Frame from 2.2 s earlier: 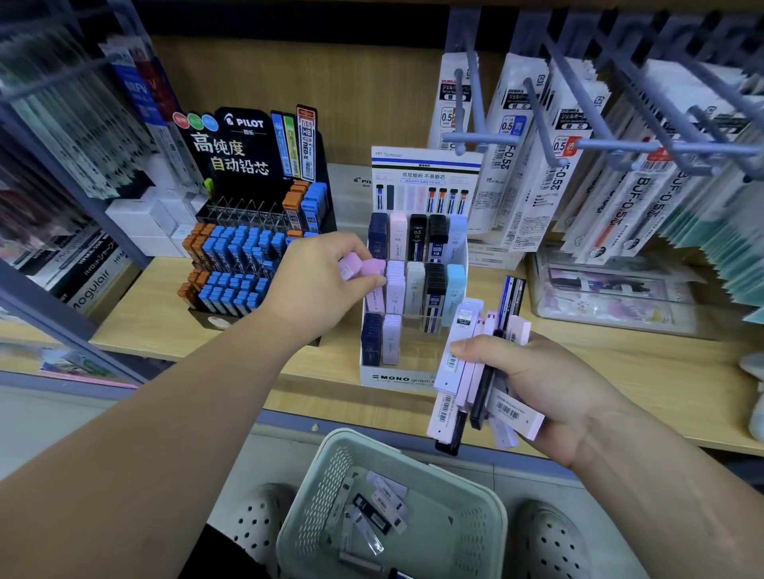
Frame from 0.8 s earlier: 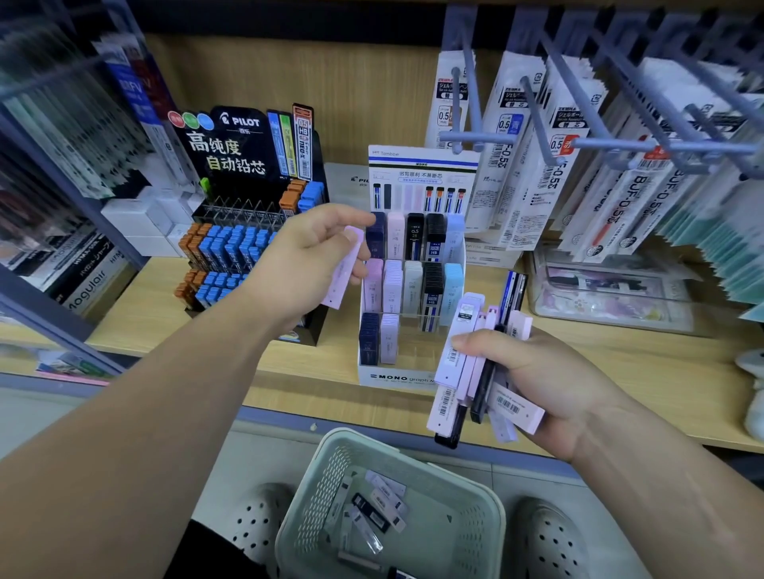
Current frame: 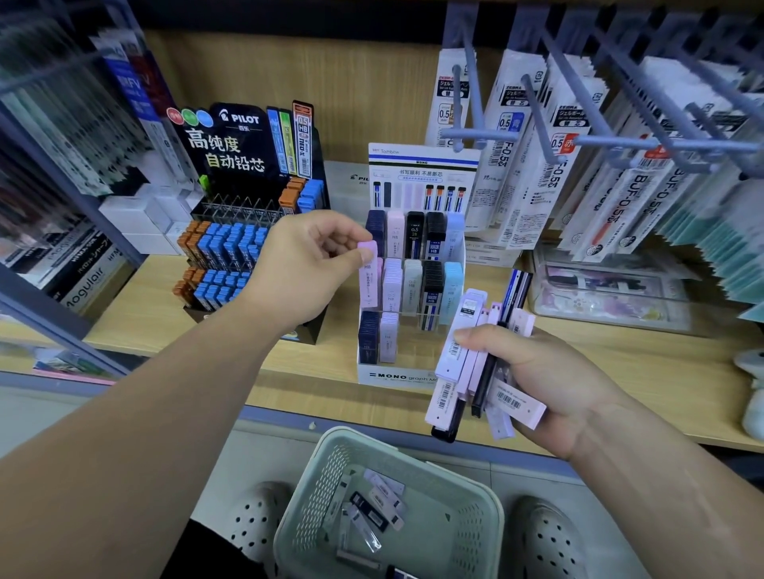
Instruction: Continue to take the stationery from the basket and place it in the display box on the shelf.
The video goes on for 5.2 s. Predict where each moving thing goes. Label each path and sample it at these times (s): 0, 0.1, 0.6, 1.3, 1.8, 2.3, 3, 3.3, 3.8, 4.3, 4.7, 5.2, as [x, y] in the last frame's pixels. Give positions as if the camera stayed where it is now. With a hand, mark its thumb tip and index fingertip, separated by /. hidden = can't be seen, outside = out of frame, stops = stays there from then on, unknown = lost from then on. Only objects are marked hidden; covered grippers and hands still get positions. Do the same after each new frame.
lavender pencil lead case: [461, 334] [462, 334] [464, 334] [464, 329] [469, 315] [440, 329] [368, 310] [373, 305] [409, 320] [411, 336] [410, 337] hidden
lavender pencil lead case: hidden hidden hidden hidden [490, 300] [468, 318] [481, 319] [479, 320] [508, 326] [513, 332] [503, 335] [449, 346]
pale pink pencil lead case: [442, 402] [443, 402] [443, 403] [444, 382] [458, 372] [450, 387] [464, 384] [463, 385] [491, 391] [497, 400] [488, 402] [453, 426]
bunch of pencil lead cases: [493, 359] [494, 359] [495, 359] [494, 352] [501, 348] [493, 355] [507, 355] [505, 355] [533, 360] [541, 368] [532, 370] [490, 378]
left hand: [369, 250]/[369, 241] [368, 248]/[369, 239] [370, 279]/[372, 274] [472, 347]/[456, 332] [453, 340]/[463, 348] [432, 351]/[456, 295] [364, 287]/[366, 282] [368, 285]/[368, 275] [405, 312]/[406, 310] [416, 315]/[404, 319] [412, 313]/[398, 319] [448, 314]/[451, 313]
right hand: [450, 339]/[451, 336] [452, 339]/[451, 338] [456, 341]/[453, 345] [455, 327]/[452, 327] [466, 330]/[458, 325] [458, 344]/[449, 330] [463, 338]/[472, 323] [467, 338]/[471, 325] [495, 343]/[493, 328] [501, 350]/[497, 337] [492, 353]/[487, 350] [444, 372]/[440, 360]

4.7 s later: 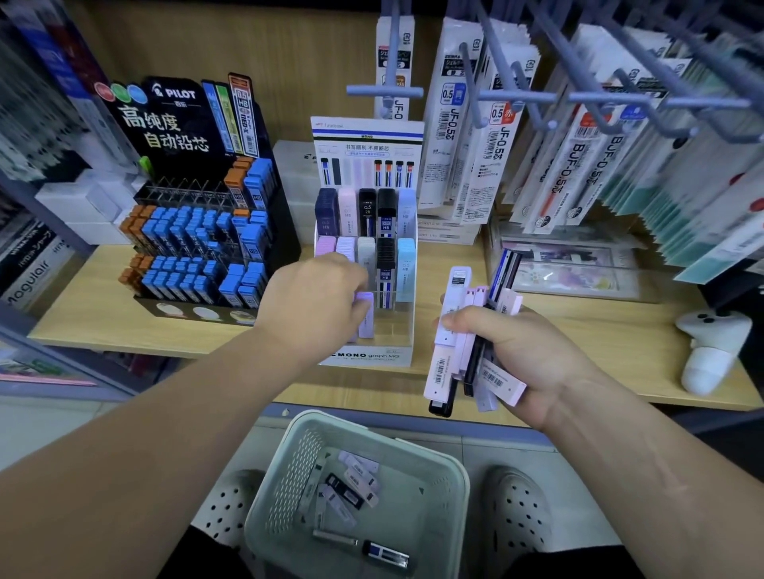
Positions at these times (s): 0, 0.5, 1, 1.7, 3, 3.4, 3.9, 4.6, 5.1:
lavender pencil lead case: [452, 306] [396, 319] [379, 287] [319, 262] [344, 315] [343, 314] [343, 317] hidden hidden
pale pink pencil lead case: [439, 371] [400, 395] [400, 365] [407, 345] [417, 347] [416, 347] [410, 344] [405, 307] [388, 298]
black, blue and white striped lead case: hidden hidden hidden hidden hidden hidden hidden [418, 345] [406, 358]
bunch of pencil lead cases: [480, 338] [436, 346] [437, 337] [445, 325] [455, 327] [454, 327] [451, 326] [457, 308] [453, 309]
left hand: [367, 290]/[353, 296] [397, 288]/[401, 287] [366, 264]/[385, 248] [321, 255]/[310, 247] [347, 303]/[359, 295] [345, 300]/[351, 292] [344, 304]/[355, 289] [401, 323]/[409, 280] [393, 310]/[406, 256]
right hand: [441, 323]/[439, 322] [392, 344]/[388, 332] [395, 319]/[397, 312] [408, 306]/[410, 288] [418, 309]/[423, 290] [418, 309]/[421, 290] [414, 305]/[422, 290] [426, 282]/[442, 285] [413, 290]/[426, 277]

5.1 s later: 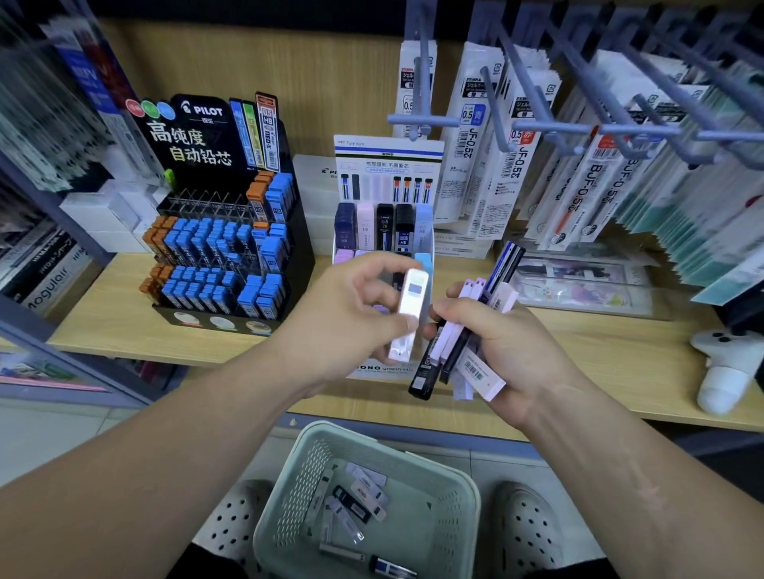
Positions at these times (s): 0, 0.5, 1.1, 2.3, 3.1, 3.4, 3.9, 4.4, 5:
pale pink pencil lead case: [408, 314] [415, 323] [358, 252] [366, 222] stops
black, blue and white striped lead case: [425, 374] [424, 378] [427, 372] [440, 365] [445, 319] [441, 317] [427, 302] [428, 286] [399, 223]
black, blue and white striped lead case: hidden hidden hidden hidden hidden hidden [483, 305] [469, 322] [489, 329]
black, blue and white striped lead case: hidden hidden hidden hidden hidden hidden [540, 267] [522, 262] [544, 266]
bunch of pencil lead cases: [473, 326] [469, 325] [473, 325] [481, 318] [491, 298] [485, 311] [492, 313] [489, 316] [509, 320]
left hand: [412, 325]/[425, 273] [407, 294]/[436, 273] [361, 226]/[361, 211] [364, 210]/[365, 193] [460, 349]/[450, 324] [432, 339]/[432, 327] [404, 311]/[426, 304] [390, 295]/[404, 272] [387, 203]/[388, 191]
right hand: [432, 306]/[445, 293] [426, 306]/[428, 302] [430, 302]/[445, 287] [443, 297]/[454, 283] [461, 271]/[477, 270] [456, 279]/[465, 284] [466, 277]/[480, 285] [452, 286]/[466, 291] [469, 291]/[486, 289]

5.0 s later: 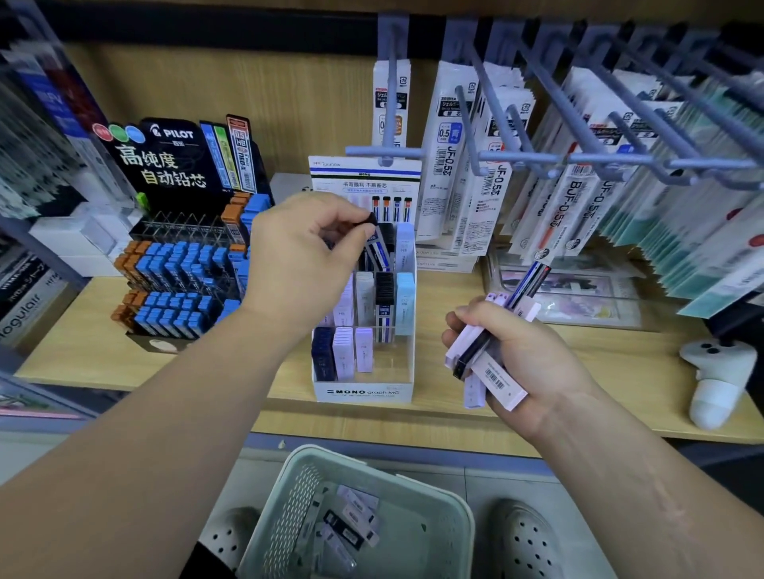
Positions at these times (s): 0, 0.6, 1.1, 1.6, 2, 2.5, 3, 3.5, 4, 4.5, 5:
black, blue and white striped lead case: [377, 245] [381, 301] [384, 343] [387, 347] [384, 354] hidden hidden hidden hidden hidden hidden
black, blue and white striped lead case: [473, 352] [484, 352] [479, 364] [487, 361] [481, 366] [476, 349] [453, 346] [443, 332] [442, 323] [442, 303] [438, 296]
black, blue and white striped lead case: [526, 286] [535, 284] [532, 288] [539, 287] [533, 288] [531, 291] [517, 300] [522, 275] [521, 266] [518, 261] [525, 269]
left hand: [365, 225]/[364, 213] [385, 276]/[395, 250] [387, 334]/[393, 325] [388, 330]/[393, 328] [381, 334]/[373, 343] [473, 355]/[464, 350] [441, 345]/[432, 363] [422, 322]/[424, 342] [415, 315]/[418, 333] [407, 305]/[432, 330] [406, 313]/[399, 317]
right hand: [452, 313]/[469, 311] [459, 313]/[477, 314] [452, 321]/[470, 323] [459, 318]/[473, 315] [454, 320]/[471, 318] [450, 317]/[466, 323] [455, 286]/[464, 325] [457, 295]/[455, 298] [454, 295]/[449, 290] [440, 304]/[424, 304] [443, 297]/[462, 308]

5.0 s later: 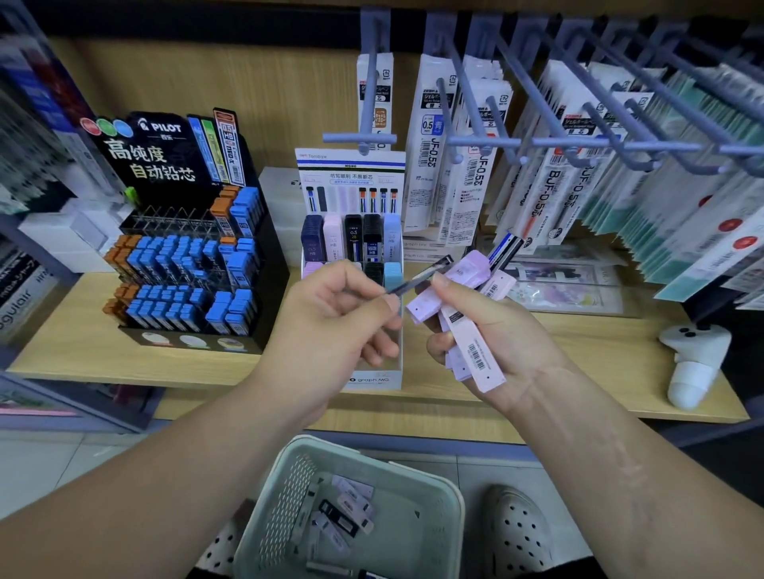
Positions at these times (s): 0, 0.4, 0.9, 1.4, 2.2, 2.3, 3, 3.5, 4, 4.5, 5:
black, blue and white striped lead case: [418, 278] [398, 315] [359, 322] [371, 336] [373, 344] [374, 356] [374, 356] [374, 356] hidden hidden hidden
black, blue and white striped lead case: [503, 253] [476, 253] [467, 271] [486, 280] [470, 286] [458, 289] [394, 278] [398, 307] [371, 327] [375, 339] [372, 343]
pink pencil lead case: [450, 284] [435, 296] [433, 325] [452, 331] [440, 341] [431, 349] [400, 358] [438, 320] [434, 327] [446, 326] [449, 326]
bunch of pencil lead cases: [470, 319] [457, 336] [462, 344] [481, 353] [475, 359] [466, 369] [446, 382] [473, 350] [468, 354] [481, 355] [484, 356]
left hand: [391, 299]/[384, 303] [397, 312]/[391, 301] [361, 307]/[359, 294] [367, 320]/[369, 313] [373, 333]/[378, 319] [392, 307]/[394, 296] [385, 251]/[390, 260] [378, 311]/[377, 304] [376, 312]/[391, 283] [384, 328]/[378, 321] [373, 355]/[370, 339]
right hand: [426, 283]/[444, 292] [404, 306]/[412, 311] [409, 336]/[409, 332] [428, 343]/[425, 338] [415, 354]/[414, 351] [409, 365]/[413, 353] [377, 383]/[369, 356] [415, 326]/[410, 313] [411, 334]/[410, 321] [422, 332]/[423, 318] [427, 332]/[427, 319]

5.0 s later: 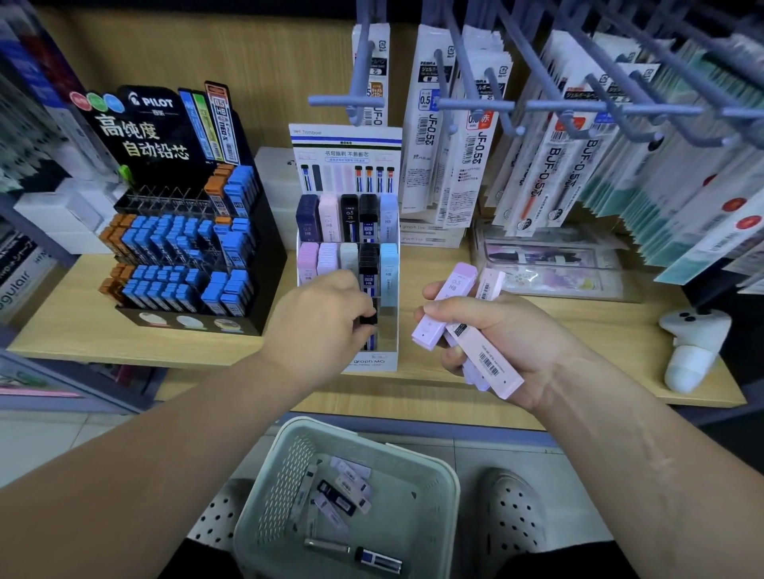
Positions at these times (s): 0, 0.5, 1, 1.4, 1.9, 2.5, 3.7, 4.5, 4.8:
pink pencil lead case: [444, 306] [409, 336] [387, 321] [297, 246] [306, 269] [309, 269] hidden hidden [307, 258]
pink pencil lead case: hidden hidden [399, 303] [398, 308] [393, 310] [398, 316] [382, 289] [384, 295] [389, 312]
bunch of pencil lead cases: [479, 335] [452, 363] [439, 353] [438, 334] [433, 336] [444, 340] [496, 348] [507, 355] [504, 356]
left hand: [369, 336]/[366, 321] [424, 299]/[432, 286] [384, 283]/[385, 279] [281, 223]/[286, 211] [298, 254]/[305, 246] [316, 264]/[317, 248] [371, 266]/[374, 258] [381, 274]/[385, 271] [387, 291]/[388, 297]
right hand: [422, 312]/[422, 299] [386, 350]/[382, 331] [373, 320]/[366, 320] [383, 298]/[375, 298] [378, 305]/[372, 303] [383, 322]/[370, 311] [438, 321]/[431, 314] [448, 327]/[441, 318] [443, 328]/[436, 319]

